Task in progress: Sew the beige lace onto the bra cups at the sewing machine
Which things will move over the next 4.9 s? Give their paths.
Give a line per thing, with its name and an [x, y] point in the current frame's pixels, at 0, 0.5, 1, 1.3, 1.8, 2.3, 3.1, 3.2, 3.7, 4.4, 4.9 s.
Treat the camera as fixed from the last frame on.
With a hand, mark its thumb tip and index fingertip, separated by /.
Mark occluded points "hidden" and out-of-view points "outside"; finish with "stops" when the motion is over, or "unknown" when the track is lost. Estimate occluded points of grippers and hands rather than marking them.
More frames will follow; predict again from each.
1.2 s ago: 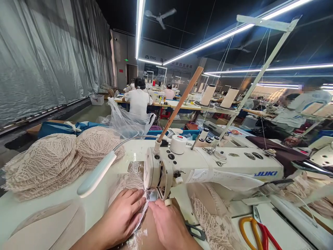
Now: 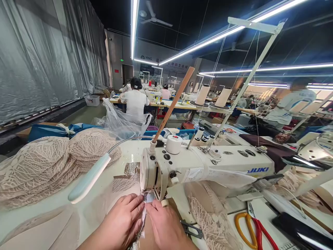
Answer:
beige bra cup with lace and mesh: [121, 199] [118, 198] [116, 199] [116, 198] [114, 192] [108, 190] [104, 192] stops
beige bra cup with lace and mesh: [43, 232] [43, 232] [43, 232] [43, 232] [43, 232] [43, 232] outside outside outside [140, 246] [140, 246]
left hand: [142, 216]/[147, 208] [141, 219]/[148, 217] [139, 218]/[147, 212] [139, 220]/[147, 222] [132, 207]/[142, 203] [122, 200]/[133, 190] [20, 249]/[20, 243] outside [125, 226]/[138, 212] [134, 232]/[142, 219] [134, 233]/[143, 207]
right hand: [153, 216]/[146, 210] [152, 223]/[148, 221] [154, 220]/[146, 211] [154, 229]/[151, 225] [151, 223]/[145, 217] [153, 221]/[149, 220] [152, 220]/[146, 222] [152, 220]/[145, 221] [148, 245]/[150, 249] [149, 234]/[148, 227] [148, 228]/[144, 217]

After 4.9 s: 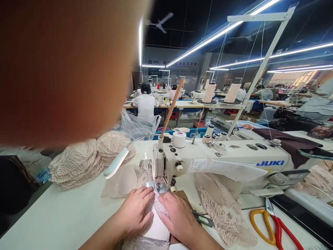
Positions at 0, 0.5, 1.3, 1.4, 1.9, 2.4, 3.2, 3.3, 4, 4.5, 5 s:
beige bra cup with lace and mesh: [155, 224] [148, 222] [150, 219] [148, 217] [145, 218] [142, 220] [140, 218] [139, 215] [140, 210] [139, 212] [135, 210]
left hand: [150, 213]/[156, 195] [150, 211]/[159, 190] [155, 208]/[156, 204] [155, 208]/[156, 202] [154, 207]/[162, 194] [150, 206]/[157, 206] [150, 210]/[160, 206] [150, 208]/[159, 206] [141, 199]/[136, 202] [139, 204]/[133, 206] [154, 206]/[156, 209]
right hand: [161, 211]/[158, 203] [161, 208]/[157, 198] [165, 205]/[160, 205] [165, 205]/[160, 205] [164, 204]/[160, 206] [166, 202]/[160, 201] [163, 204]/[158, 205] [163, 204]/[158, 204] [155, 227]/[157, 227] [155, 226]/[154, 224] [155, 226]/[155, 226]

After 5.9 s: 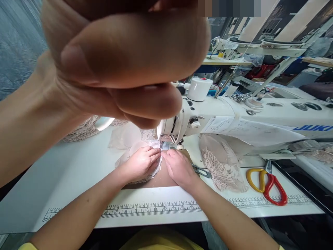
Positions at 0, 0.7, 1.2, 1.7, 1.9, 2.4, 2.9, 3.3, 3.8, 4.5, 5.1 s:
beige bra cup with lace and mesh: [140, 163] [144, 163] [145, 160] [145, 157] [145, 156] [143, 151] [144, 151] [144, 150] [145, 149] stops
left hand: [160, 161]/[165, 157] [158, 157]/[163, 154] [157, 155]/[162, 151] [157, 154]/[162, 150] [157, 153]/[162, 148] [157, 161]/[164, 157] [157, 160]/[162, 154] [159, 160]/[163, 150] [155, 164]/[156, 162] [155, 162]/[153, 165] [156, 157]/[163, 153]
right hand: [169, 158]/[162, 156] [169, 157]/[162, 156] [168, 157]/[162, 155] [170, 158]/[163, 158] [170, 159]/[162, 156] [168, 159]/[162, 157] [168, 159]/[162, 157] [171, 159]/[163, 155] [169, 165]/[163, 166] [169, 170]/[162, 170] [169, 171]/[165, 172]

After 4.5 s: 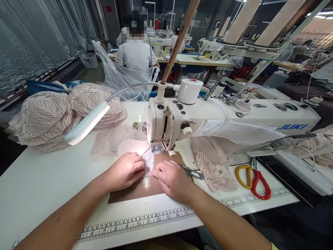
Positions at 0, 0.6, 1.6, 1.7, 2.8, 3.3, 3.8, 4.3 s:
beige bra cup with lace and mesh: [135, 156] [134, 154] [131, 146] [130, 146] [131, 161] [129, 161] [129, 163] [133, 164]
left hand: [146, 170]/[144, 173] [147, 163]/[154, 158] [145, 159]/[155, 155] [145, 158]/[155, 153] [137, 178]/[144, 181] [143, 156]/[136, 165] [145, 169]/[138, 176] [141, 172]/[150, 172]
right hand: [161, 176]/[154, 177] [161, 177]/[157, 179] [163, 163]/[153, 157] [163, 164]/[154, 159] [161, 164]/[154, 163] [151, 171]/[150, 159] [151, 172]/[153, 176] [165, 181]/[158, 180]

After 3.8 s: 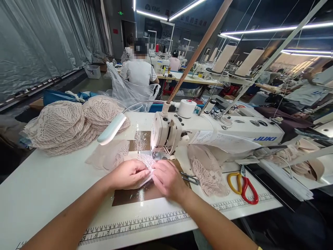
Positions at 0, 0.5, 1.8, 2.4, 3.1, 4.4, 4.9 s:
beige bra cup with lace and mesh: [134, 167] [136, 168] [134, 157] [131, 151] [130, 152] [134, 201] [134, 201]
dark metal thread snips: [190, 178] [190, 178] [190, 178] [190, 178] [180, 176] [152, 170] [151, 172]
left hand: [149, 172]/[142, 179] [144, 176]/[152, 176] [144, 165]/[155, 162] [141, 161]/[150, 157] [138, 162]/[139, 164] [145, 177]/[142, 176] [146, 176]/[145, 179]
right hand: [154, 175]/[155, 179] [165, 184]/[159, 184] [160, 174]/[154, 171] [160, 170]/[152, 164] [191, 181]/[180, 173] [147, 174]/[143, 172] [149, 177]/[143, 172]

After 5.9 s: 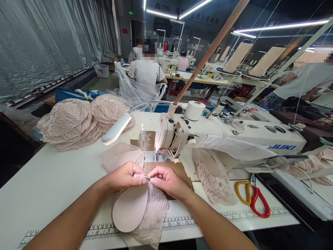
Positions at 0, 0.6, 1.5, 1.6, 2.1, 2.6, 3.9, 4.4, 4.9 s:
beige bra cup with lace and mesh: [136, 207] [137, 207] [138, 210] [138, 211] [139, 211] [145, 205] hidden hidden [152, 203]
dark metal thread snips: [152, 178] [152, 176] [154, 179] [154, 180] [153, 175] [159, 172] hidden hidden [161, 172]
left hand: [148, 182]/[143, 188] [148, 182]/[142, 186] [148, 185]/[132, 183] [149, 186]/[133, 184] [150, 185]/[136, 186] [137, 181]/[140, 176] unknown
right hand: [149, 181]/[148, 180] [152, 177]/[151, 177] [149, 183]/[146, 179] [148, 183]/[145, 180] [148, 183]/[147, 173] [152, 181]/[153, 177] unknown

